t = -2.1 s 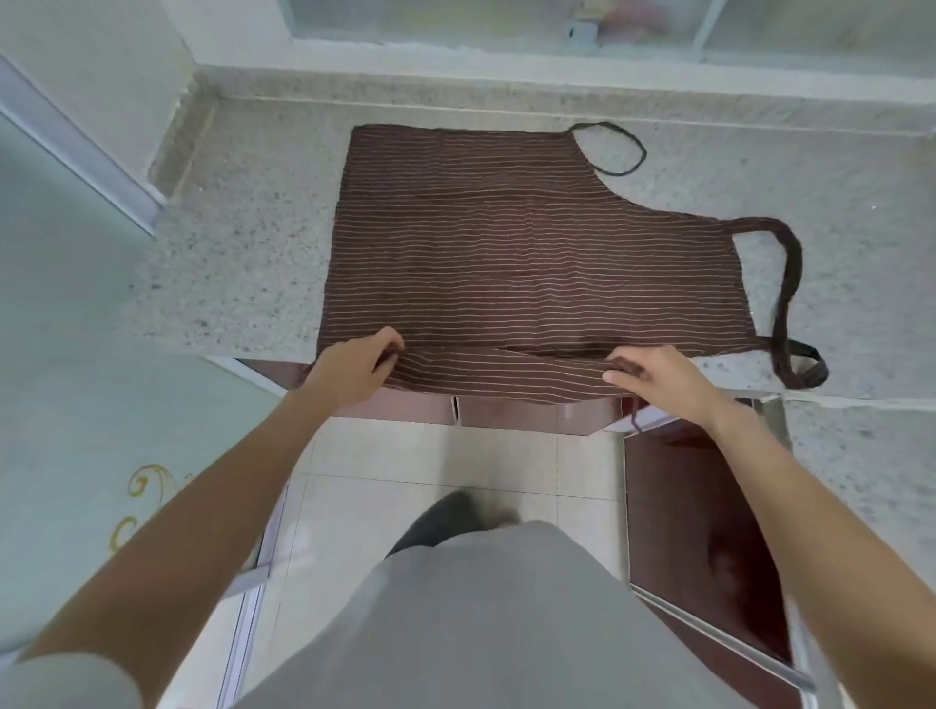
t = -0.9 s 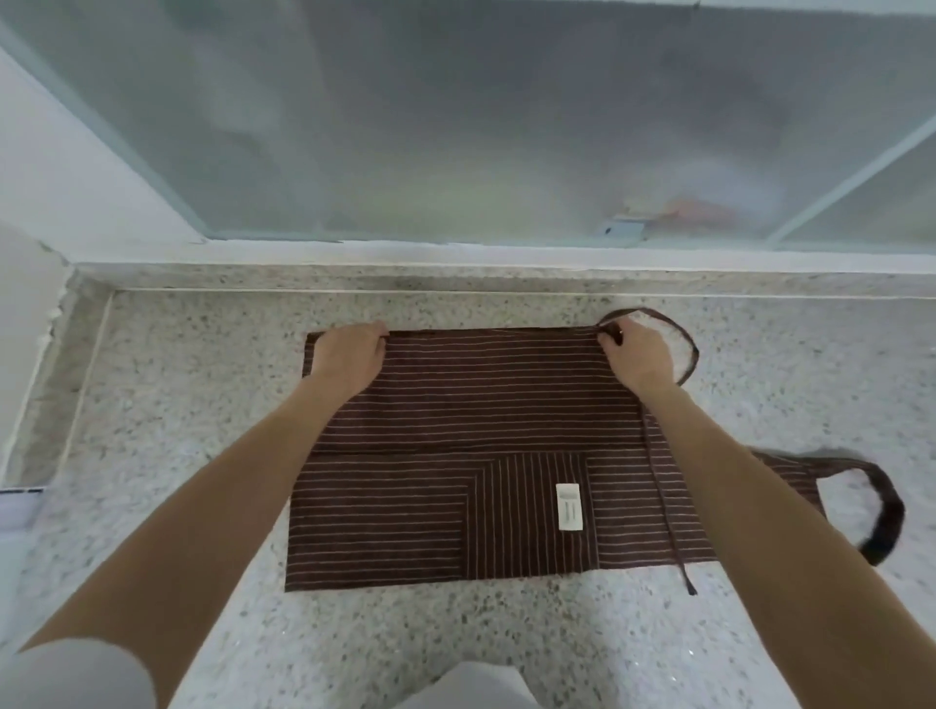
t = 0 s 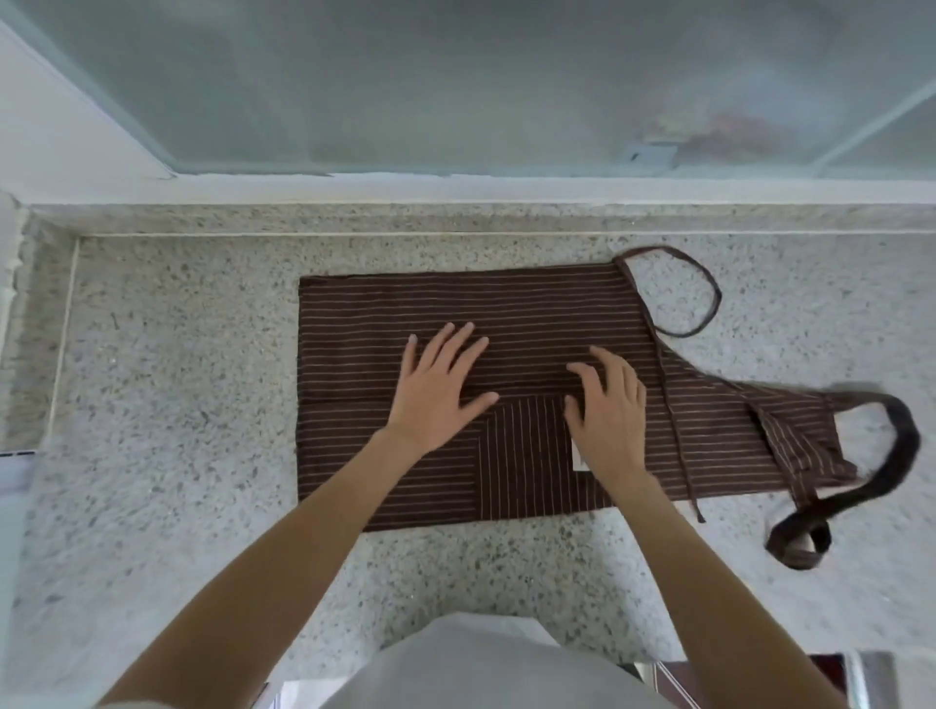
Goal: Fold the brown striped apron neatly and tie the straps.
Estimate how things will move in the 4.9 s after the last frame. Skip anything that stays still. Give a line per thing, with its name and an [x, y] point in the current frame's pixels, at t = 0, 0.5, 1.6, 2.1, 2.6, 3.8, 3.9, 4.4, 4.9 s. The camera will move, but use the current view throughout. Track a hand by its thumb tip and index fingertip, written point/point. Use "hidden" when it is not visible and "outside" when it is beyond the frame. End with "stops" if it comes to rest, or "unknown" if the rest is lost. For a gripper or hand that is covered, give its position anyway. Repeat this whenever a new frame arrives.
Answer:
brown striped apron: [526, 398] [528, 417] [579, 436] [612, 442] [608, 447] [524, 441] [518, 439] [497, 427] [498, 393]
left hand: [495, 389]/[481, 337] [501, 446]/[486, 358] [678, 442]/[672, 380] [708, 458]/[716, 401] [738, 507]/[736, 431] [367, 511]/[377, 489] [360, 521]/[372, 499] [322, 396]/[315, 382] [326, 342]/[324, 340]
right hand: [576, 397]/[578, 371] [667, 424]/[684, 416] [806, 437]/[801, 421] [839, 454]/[849, 432] outside/[906, 473] [569, 526]/[558, 511] [584, 540]/[560, 515] [586, 388]/[594, 379] [553, 320]/[567, 318]

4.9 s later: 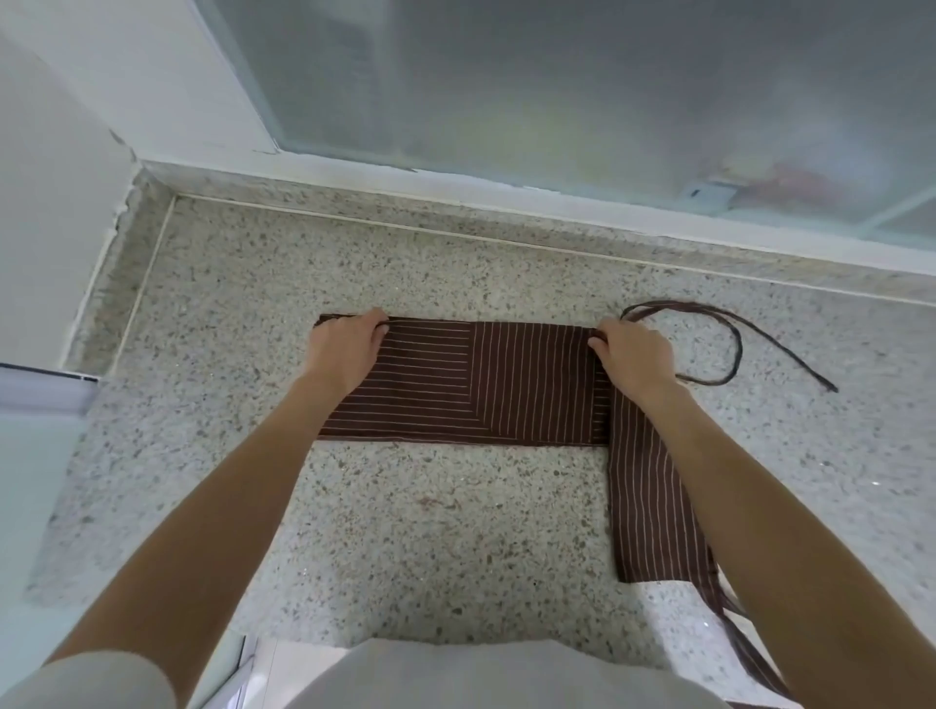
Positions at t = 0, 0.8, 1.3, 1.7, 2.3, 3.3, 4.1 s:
brown striped apron: [534, 392] [534, 392] [520, 427] [526, 433] [540, 432] [541, 429] [561, 459]
left hand: [382, 320]/[378, 319] [568, 427]/[571, 388] [545, 460]/[534, 441] [601, 468]/[597, 413] [633, 480]/[606, 403] [344, 429]/[334, 397] [388, 403]/[393, 407]
right hand: [594, 332]/[606, 334] [594, 519]/[628, 511] [776, 516]/[780, 517] [829, 452]/[841, 451] [825, 481]/[834, 461] [489, 463]/[487, 452] [505, 536]/[501, 481]

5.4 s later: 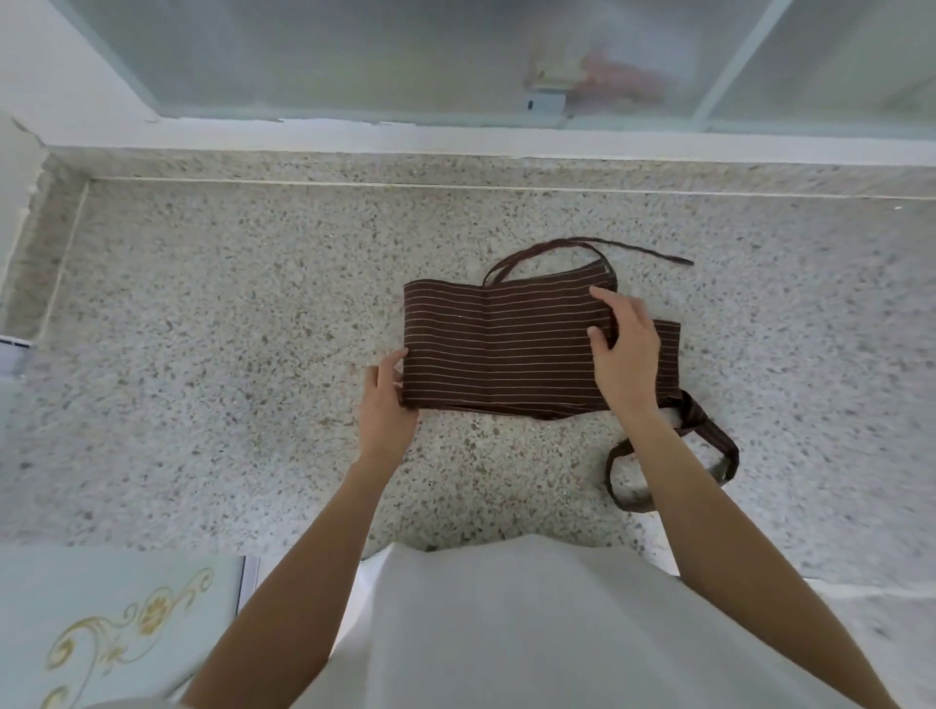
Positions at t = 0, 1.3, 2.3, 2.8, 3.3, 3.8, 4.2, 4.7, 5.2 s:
brown striped apron: [534, 348] [575, 370] [639, 336] [637, 335] [635, 334] [652, 303] [616, 347] [607, 371] [608, 363]
left hand: [415, 399]/[407, 352] [468, 395]/[480, 364] [623, 265]/[626, 256] [625, 267]/[625, 254] [583, 384]/[610, 317] [615, 279]/[591, 284] [575, 295]/[584, 273] [595, 397]/[598, 350] [599, 392]/[600, 329]
right hand: [598, 326]/[596, 290] [593, 419]/[602, 408] [673, 393]/[669, 402] [679, 386]/[687, 384] [653, 414]/[663, 370] [708, 303]/[721, 306] [650, 379]/[652, 384] [615, 389]/[624, 369] [612, 394]/[634, 346]

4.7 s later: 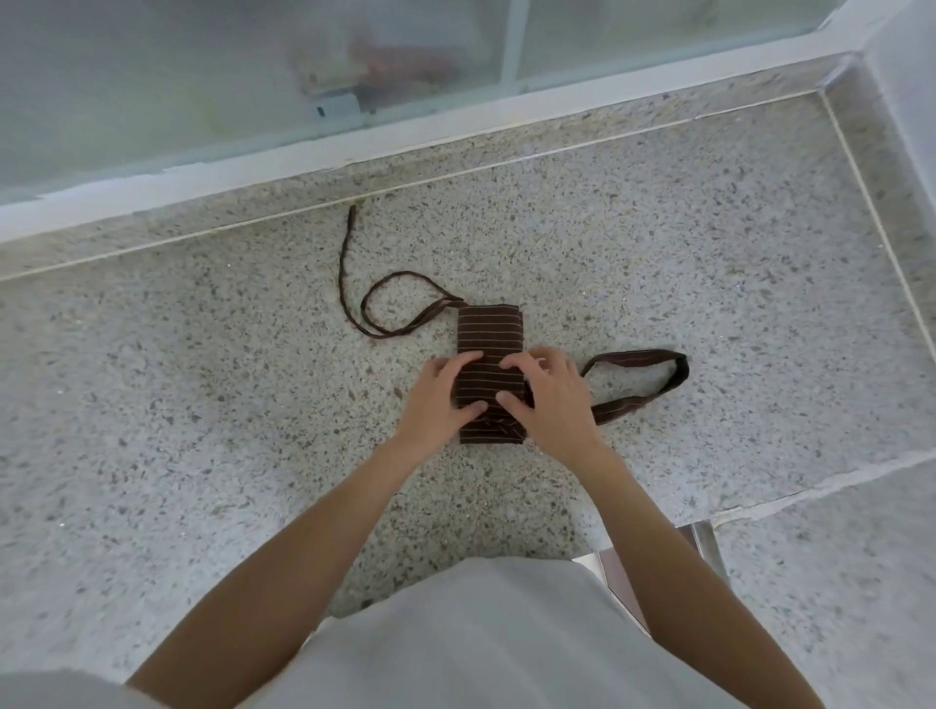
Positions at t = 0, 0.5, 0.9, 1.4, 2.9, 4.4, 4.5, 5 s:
brown striped apron: [491, 373] [489, 365] [488, 386] [493, 405] [469, 505] [428, 385] [407, 379] [435, 336]
left hand: [488, 401]/[480, 351] [488, 397]/[473, 331] [475, 405]/[465, 365] [483, 419]/[482, 375] [416, 449]/[423, 430] [398, 399]/[394, 390] [382, 389]/[380, 379] [409, 352]/[415, 339]
right hand: [501, 391]/[506, 366] [500, 396]/[508, 342] [500, 412]/[513, 366] [502, 428]/[511, 381] [503, 493]/[477, 458] [422, 395]/[447, 378] [405, 382]/[435, 358] [435, 347]/[478, 323]

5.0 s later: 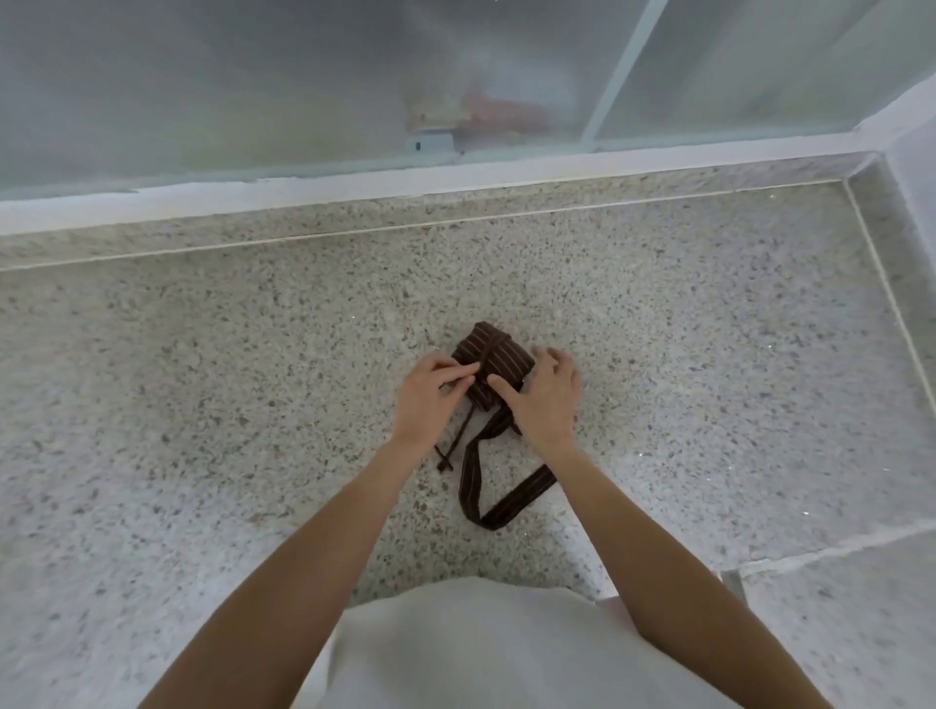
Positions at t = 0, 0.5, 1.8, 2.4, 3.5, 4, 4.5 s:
brown striped apron: [493, 364] [492, 366] [504, 363] [490, 361] [476, 377] [473, 378] [467, 383]
left hand: [469, 377]/[475, 365] [440, 386]/[438, 386] [433, 368]/[444, 376] [462, 381]/[460, 377] [436, 398]/[435, 396] [439, 407]/[433, 391] [410, 417]/[417, 410]
right hand: [493, 374]/[532, 356] [489, 381]/[483, 378] [454, 382]/[469, 390] [479, 367]/[461, 372] [453, 389]/[445, 384] [454, 393]/[448, 391] [458, 382]/[459, 370]

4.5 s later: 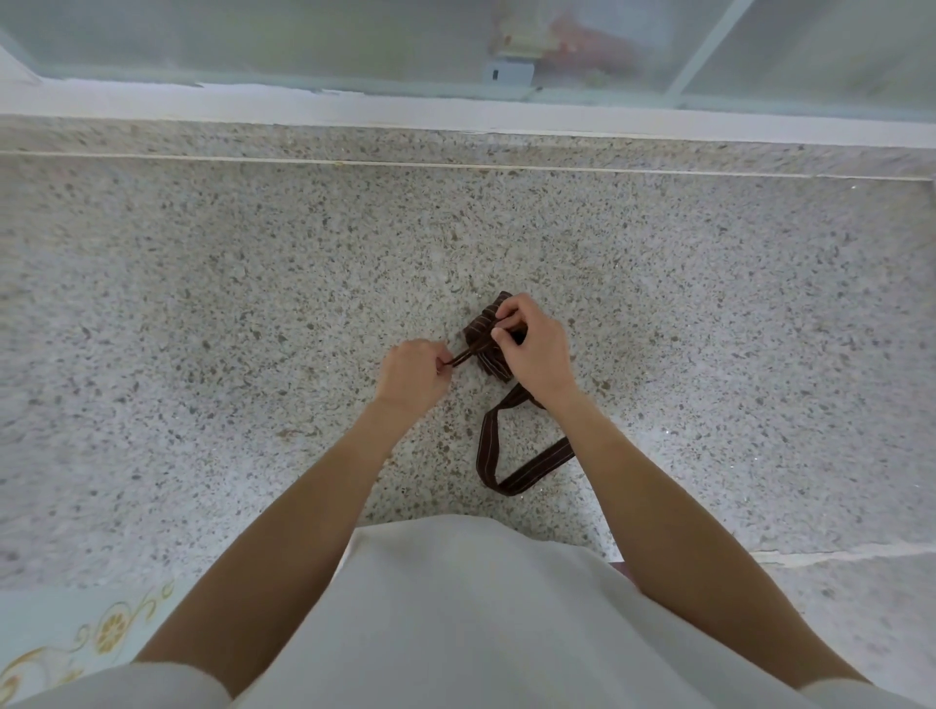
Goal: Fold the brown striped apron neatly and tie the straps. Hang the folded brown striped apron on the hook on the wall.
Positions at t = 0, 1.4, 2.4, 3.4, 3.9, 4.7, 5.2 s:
brown striped apron: [500, 338] [573, 500] outside hidden outside outside outside
left hand: [444, 360]/[451, 354] [686, 553]/[717, 560] unknown
right hand: [498, 331]/[501, 319] [739, 634]/[786, 635] unknown

